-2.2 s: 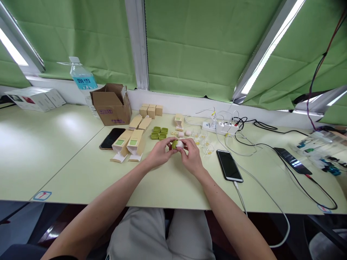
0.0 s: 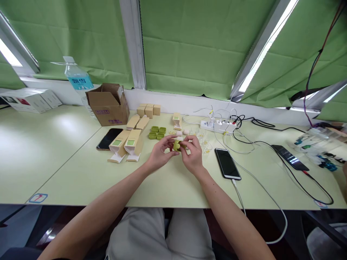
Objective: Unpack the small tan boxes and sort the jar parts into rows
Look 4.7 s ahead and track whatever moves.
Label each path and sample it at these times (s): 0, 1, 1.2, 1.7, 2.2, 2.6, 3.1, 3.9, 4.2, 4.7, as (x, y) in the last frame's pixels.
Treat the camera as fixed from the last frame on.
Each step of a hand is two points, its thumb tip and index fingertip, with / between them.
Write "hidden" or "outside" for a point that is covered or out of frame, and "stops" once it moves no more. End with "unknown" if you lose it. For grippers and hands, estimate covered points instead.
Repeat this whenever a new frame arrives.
green plastic jar lid: (177, 146) (177, 144) (178, 143) (178, 143) (175, 143) (174, 149) (155, 133) (158, 148) (159, 148) (161, 145)
left hand: (180, 153)/(177, 138) (174, 139)/(170, 150) (174, 138)/(171, 150) (175, 140)/(170, 150) (173, 136)/(173, 146) (175, 140)/(176, 150) (161, 133)/(157, 133) (159, 151)/(159, 146) (158, 152)/(156, 149) (157, 148)/(157, 147)
right hand: (182, 145)/(178, 145) (180, 145)/(176, 143) (178, 146)/(177, 141) (175, 147)/(177, 141) (173, 148)/(174, 142) (177, 147)/(174, 149) (181, 143)/(179, 145) (180, 152)/(179, 156) (176, 166)/(174, 169) (176, 166)/(174, 169)

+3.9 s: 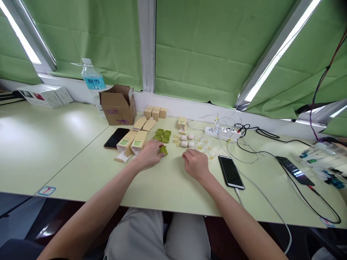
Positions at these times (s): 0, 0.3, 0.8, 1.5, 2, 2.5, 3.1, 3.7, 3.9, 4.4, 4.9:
small tan box: (163, 113) (163, 113) (163, 113) (163, 113) (163, 113) (163, 113) (165, 113) (176, 136) (179, 166) stops
left hand: (164, 153)/(164, 148) (162, 154)/(161, 151) (163, 150)/(162, 149) (161, 145)/(162, 145) (152, 123)/(155, 120) (163, 118)/(162, 110) (166, 118)/(166, 110) (172, 139)/(175, 125) (173, 166)/(179, 152) (167, 165)/(171, 155) (178, 173)/(176, 160)
right hand: (185, 156)/(183, 160) (180, 170)/(178, 173) (180, 170)/(178, 172) (180, 169)/(177, 172) (179, 170)/(177, 172) (178, 169)/(177, 172) (178, 170)/(178, 173) (193, 156)/(189, 157) (196, 153)/(193, 155) (189, 165)/(185, 165) (182, 160)/(182, 150)

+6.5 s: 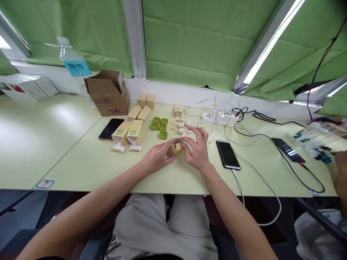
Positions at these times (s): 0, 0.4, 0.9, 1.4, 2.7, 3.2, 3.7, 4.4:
small tan box: (176, 149) (177, 149) (179, 147) (175, 144) (172, 129) (182, 124) (184, 126) (186, 127)
green plastic jar lid: hidden (179, 149) (180, 146) (208, 132) (188, 149) stops
clear plastic jar: hidden hidden hidden (202, 133) (188, 154) stops
left hand: (174, 154)/(177, 140) (174, 155)/(179, 138) (175, 154)/(180, 138) (172, 154)/(170, 140) (171, 131)/(166, 123) (182, 136)/(172, 117) (179, 143)/(186, 130) (178, 137)/(173, 124)
right hand: (185, 144)/(180, 140) (184, 144)/(187, 153) (186, 142)/(187, 147) (214, 127)/(214, 133) (183, 134)/(185, 124) (188, 130)/(189, 120) (187, 132)/(184, 124) (187, 134)/(189, 123)

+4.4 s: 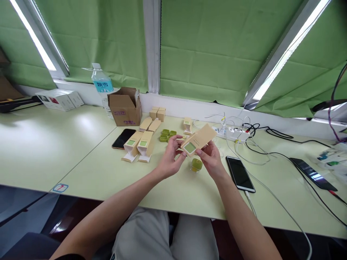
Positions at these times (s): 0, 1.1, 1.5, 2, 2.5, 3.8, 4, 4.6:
small tan box: (195, 142) (192, 143) (192, 143) (191, 146) hidden (179, 122) stops
green plastic jar lid: (197, 164) (197, 164) (197, 164) (197, 164) (197, 164) (185, 160) (190, 152) (230, 141)
clear plastic jar: (196, 169) (196, 169) (196, 169) (196, 169) (196, 169) (184, 165) (182, 163) (196, 160)
pale pink rounded insert: hidden hidden hidden hidden hidden hidden (186, 155) (223, 139)
left hand: (187, 151)/(182, 138) (188, 159)/(182, 143) (187, 149)/(184, 142) (195, 160)/(189, 145) unknown
right hand: (197, 149)/(198, 137) (197, 145)/(201, 136) (196, 145)/(201, 136) (193, 145)/(202, 135) (209, 144)/(219, 133) (188, 158)/(187, 160) (193, 149)/(195, 152) (236, 138)/(234, 143)

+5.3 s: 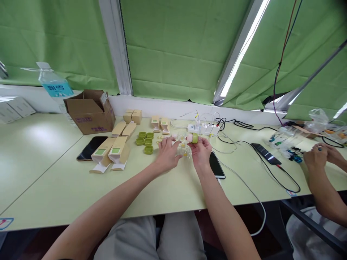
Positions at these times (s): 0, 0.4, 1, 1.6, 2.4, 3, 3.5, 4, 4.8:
green plastic jar lid: (195, 139) (160, 146) (150, 150) (150, 151) (153, 150) (146, 141) (147, 144) (147, 143) (154, 150)
pale pink rounded insert: (189, 138) (156, 147) (157, 150) (157, 153) (160, 149) (176, 138) (166, 151) (167, 151) (163, 153)
left hand: (180, 155)/(181, 143) (158, 153)/(155, 141) (153, 155)/(153, 149) (152, 151)/(155, 148) (158, 155)/(157, 145) (149, 147)/(144, 137) (150, 149)/(146, 139) (150, 149)/(147, 139) (157, 155)/(156, 142)
right hand: (198, 135)/(198, 140) (156, 147)/(158, 146) (151, 153)/(156, 147) (154, 156)/(152, 148) (160, 152)/(158, 146) (173, 140)/(175, 135) (169, 153)/(166, 150) (170, 152)/(168, 144) (156, 155)/(156, 141)

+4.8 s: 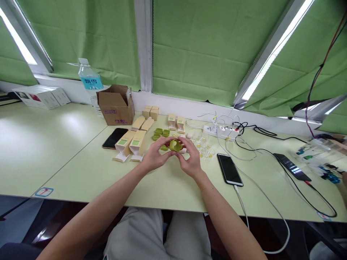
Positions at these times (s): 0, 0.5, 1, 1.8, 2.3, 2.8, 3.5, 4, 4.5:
green plastic jar lid: (175, 145) (177, 145) (176, 147) (176, 147) (174, 146) (175, 149) (155, 132) (154, 130) (155, 141)
left hand: (176, 151)/(176, 138) (171, 142)/(166, 154) (173, 141)/(168, 152) (174, 142)/(170, 153) (172, 140)/(176, 147) (176, 144)/(175, 153) (151, 129)/(156, 130) (157, 133)/(153, 126) (156, 147)/(153, 147)
right hand: (176, 151)/(176, 137) (173, 152)/(176, 140) (174, 152)/(175, 140) (177, 152)/(174, 140) (174, 151)/(175, 146) (178, 148)/(174, 150) (178, 143)/(175, 146) (182, 141)/(179, 143) (190, 149)/(187, 152)

